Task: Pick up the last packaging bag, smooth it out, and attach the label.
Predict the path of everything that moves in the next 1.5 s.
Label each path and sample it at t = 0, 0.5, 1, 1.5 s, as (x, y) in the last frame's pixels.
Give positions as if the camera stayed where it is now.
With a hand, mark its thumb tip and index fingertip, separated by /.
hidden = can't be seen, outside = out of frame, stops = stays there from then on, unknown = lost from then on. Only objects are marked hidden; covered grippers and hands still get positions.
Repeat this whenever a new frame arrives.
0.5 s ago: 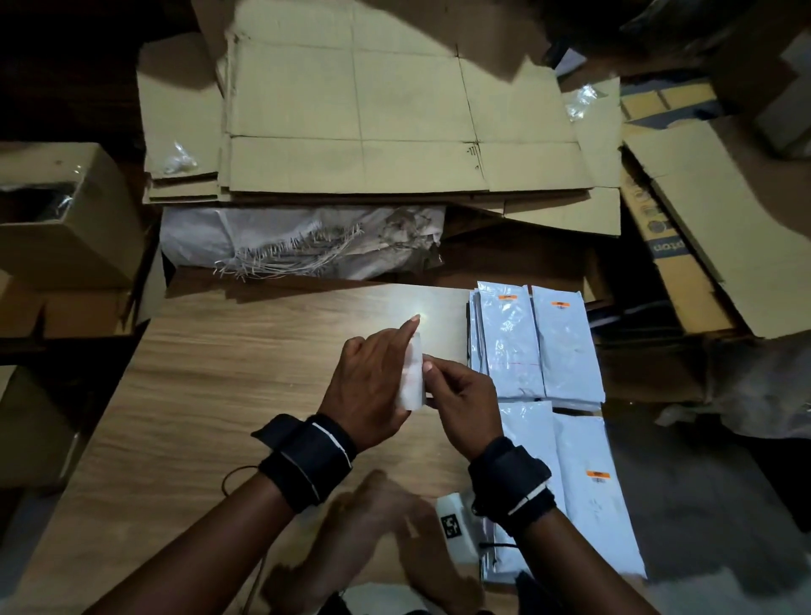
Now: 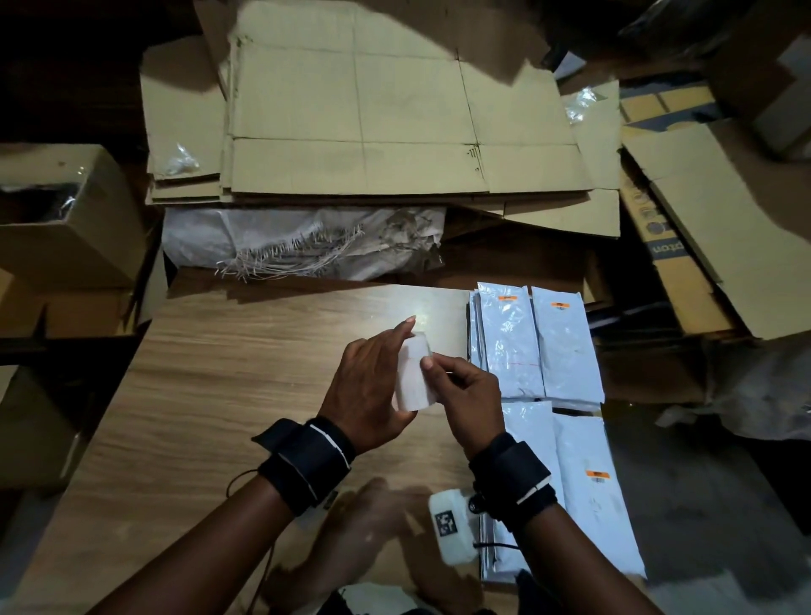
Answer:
white label roll: (414, 373) (414, 378) (423, 365) (429, 356)
left hand: (417, 410)/(410, 319) (413, 401)/(412, 326) (405, 401)/(427, 340) (338, 473)/(348, 386)
right hand: (425, 361)/(425, 355) (428, 368)/(422, 378) (420, 382)/(418, 374) (417, 362)/(430, 352)

